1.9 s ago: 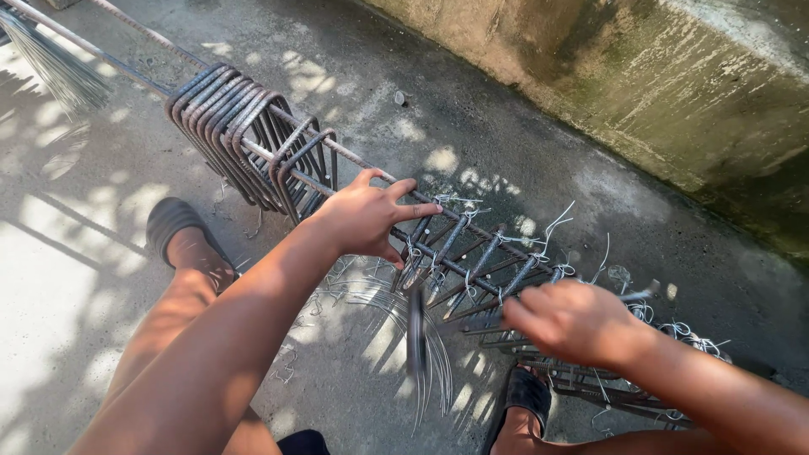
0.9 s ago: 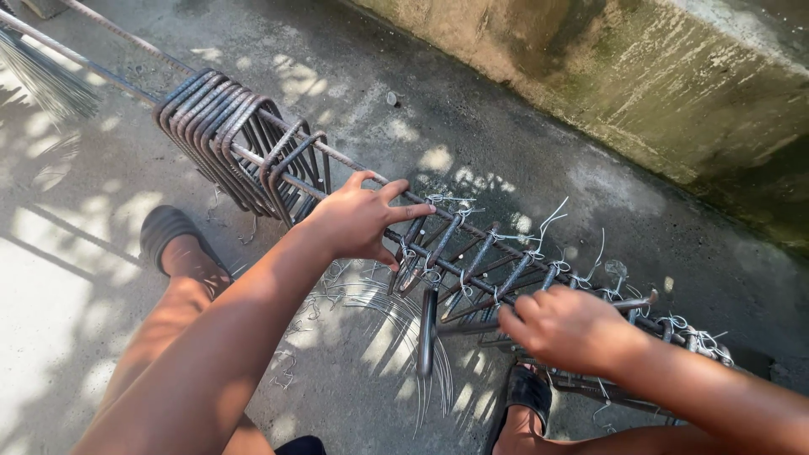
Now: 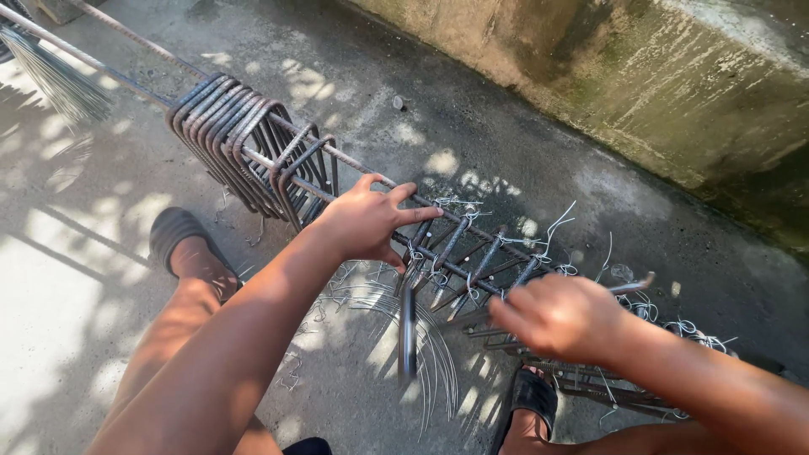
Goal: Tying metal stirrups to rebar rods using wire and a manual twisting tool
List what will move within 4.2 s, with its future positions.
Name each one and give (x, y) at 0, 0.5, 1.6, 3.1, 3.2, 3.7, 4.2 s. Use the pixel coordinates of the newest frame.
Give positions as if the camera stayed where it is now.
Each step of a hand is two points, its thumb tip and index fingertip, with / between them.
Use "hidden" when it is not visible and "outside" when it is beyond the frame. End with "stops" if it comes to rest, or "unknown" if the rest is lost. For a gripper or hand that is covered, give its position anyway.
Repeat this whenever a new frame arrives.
T-handled metal twisting tool: (512, 311) (514, 285) (540, 262) (592, 227) (603, 237) (578, 247) (557, 259)
left hand: (401, 273)/(439, 208) (400, 272)/(438, 208) (401, 270)/(436, 207) (404, 269)/(441, 207) (404, 266)/(435, 210) (451, 250)/(425, 254) (446, 235)/(431, 245)
right hand: (504, 312)/(499, 297) (510, 295)/(509, 282) (527, 269)/(530, 269) (591, 217)/(580, 233) (605, 212)/(593, 228) (570, 218)/(561, 233) (547, 227)/(539, 244)

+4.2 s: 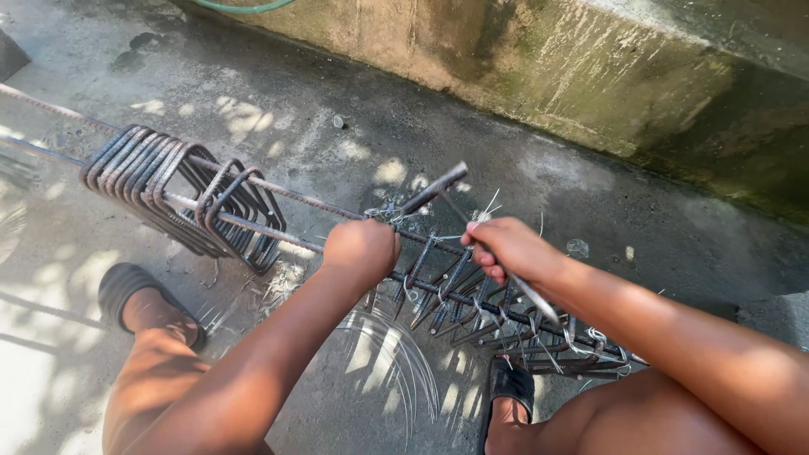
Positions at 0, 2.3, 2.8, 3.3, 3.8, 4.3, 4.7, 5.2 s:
T-handled metal twisting tool: (490, 248) (585, 236) (575, 239) (572, 254) (602, 266) (613, 278) (602, 277) (590, 270)
square steel stirrup: (247, 220) (247, 220) (251, 207) (266, 219) (308, 234) (321, 237) stops
left hand: (388, 243)/(377, 255) outside (269, 213)/(262, 194) (269, 195)/(258, 199) (313, 203)/(303, 219) (325, 211)/(321, 217) (330, 211)/(326, 217) (332, 211)/(328, 218)
right hand: (475, 219)/(472, 236) (563, 173)/(558, 193) (550, 187)/(536, 210) (556, 218)/(536, 231) (599, 209)/(575, 234) (605, 220)/(583, 241) (591, 223)/(567, 243) (566, 241)/(538, 218)

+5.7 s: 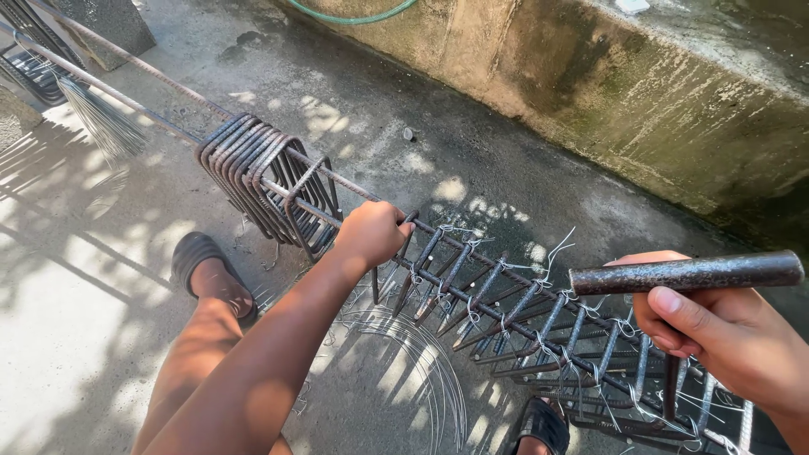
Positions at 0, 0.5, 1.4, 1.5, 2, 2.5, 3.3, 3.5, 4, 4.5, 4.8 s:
T-handled metal twisting tool: (674, 344) (669, 342) (671, 343) (671, 343) (637, 347) (667, 301) (719, 300) (682, 303) (708, 303) (737, 298) (710, 312)
left hand: (405, 229)/(399, 230) (412, 230)/(399, 232) (410, 229)/(398, 231) (410, 229)/(397, 232) (416, 277)/(397, 297) (503, 372)/(485, 322) (507, 364)/(501, 329) (509, 366)/(502, 330) (510, 370)/(502, 328) (498, 361)/(500, 327) (489, 362)/(500, 343)
right hand: (659, 297)/(619, 264) (647, 293)/(605, 260) (640, 296)/(599, 266) (639, 295)/(600, 267) (557, 328)/(561, 326) (580, 258)/(587, 268) (615, 254)/(625, 259) (572, 261)/(586, 268) (609, 253)/(619, 262) (618, 261)/(638, 264) (596, 270)/(608, 273)

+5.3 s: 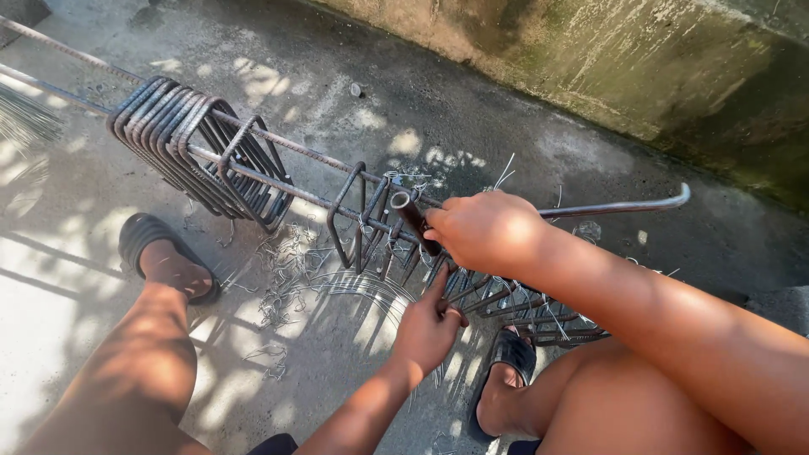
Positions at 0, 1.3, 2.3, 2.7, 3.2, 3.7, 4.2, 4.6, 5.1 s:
T-handled metal twisting tool: (544, 215) (638, 196) (615, 210) (630, 214) (662, 202) (662, 207) (648, 202) (645, 230) (607, 206)
piece of thin tie wire: hidden hidden hidden hidden hidden hidden (381, 286) (370, 306) (441, 198)
left hand: (450, 312)/(445, 268) (454, 322)/(451, 267) (449, 322)/(445, 273) (442, 356)/(441, 346) (361, 320)/(367, 315) (395, 286)/(394, 276) (362, 300)/(370, 291) (356, 325)/(362, 324) (398, 212)/(411, 218)
right hand: (438, 231)/(446, 231) (533, 188)/(551, 199) (527, 206)/(533, 205) (545, 207)/(556, 200) (617, 209)/(617, 203) (633, 238)/(625, 227) (620, 225)/(619, 217) (584, 215)/(602, 230) (536, 184)/(512, 169)

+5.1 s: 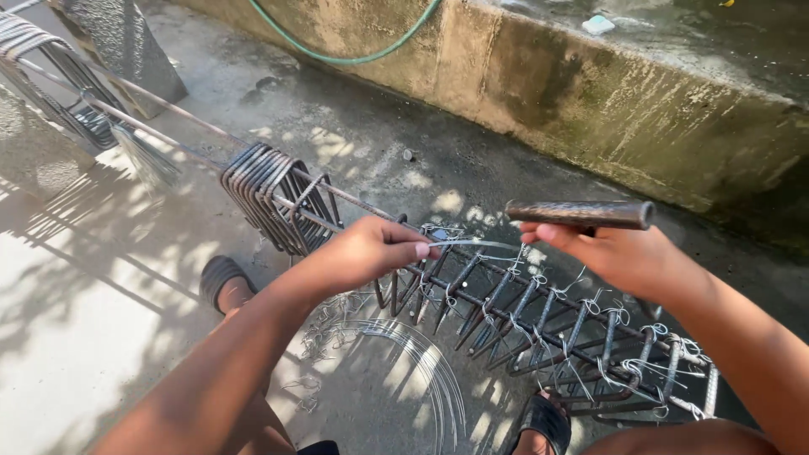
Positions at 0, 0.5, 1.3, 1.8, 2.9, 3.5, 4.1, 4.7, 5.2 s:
T-handled metal twisting tool: (613, 259) (581, 196) (412, 213) (512, 230) (577, 247) (576, 247) (537, 277) stops
piece of thin tie wire: (461, 243) (482, 153) (353, 145) (284, 112) hidden hidden (440, 225) (493, 229) (481, 229)
left hand: (424, 251)/(437, 258) (454, 152)/(473, 195) (380, 145)/(378, 135) (245, 92)/(297, 136) (468, 271)/(454, 284) (447, 262)/(429, 266) (425, 193)/(458, 229) (463, 240)/(494, 284) (459, 228)/(489, 285)
right hand: (547, 236)/(528, 222) (523, 190)/(512, 197) (397, 200)/(385, 212) (481, 240)/(479, 217) (511, 245)/(513, 246) (518, 238)/(511, 231) (481, 242)/(486, 244) (498, 236)/(503, 242) (487, 231)/(470, 229)

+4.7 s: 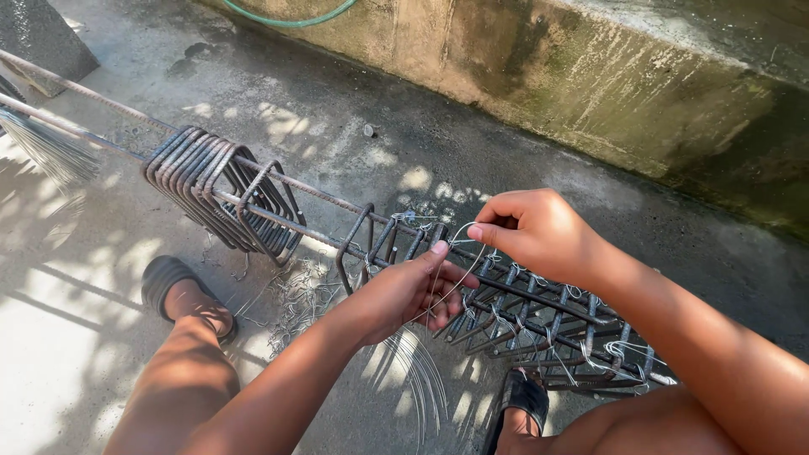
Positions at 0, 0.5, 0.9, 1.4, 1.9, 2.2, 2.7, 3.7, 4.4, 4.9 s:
piece of thin tie wire: (470, 225) (458, 227) (456, 214) (459, 199) (464, 198) (471, 188) (482, 180) (491, 238) (495, 244) (491, 245)
left hand: (438, 240)/(473, 283) (434, 227)/(468, 286) (453, 251)/(465, 262) (457, 243)/(471, 255) (467, 253)/(479, 265) (475, 250)/(484, 254) (477, 267)/(492, 281) (481, 266)/(503, 265) (485, 251)/(489, 262) (496, 255)/(496, 286)
right hand: (477, 233)/(482, 240) (466, 231)/(447, 230) (468, 207)/(452, 209) (475, 188)/(487, 213) (470, 190)/(491, 206) (478, 177)/(505, 203) (492, 153)/(450, 184) (480, 155)/(506, 199) (520, 148)/(551, 200) (493, 171)/(532, 225)

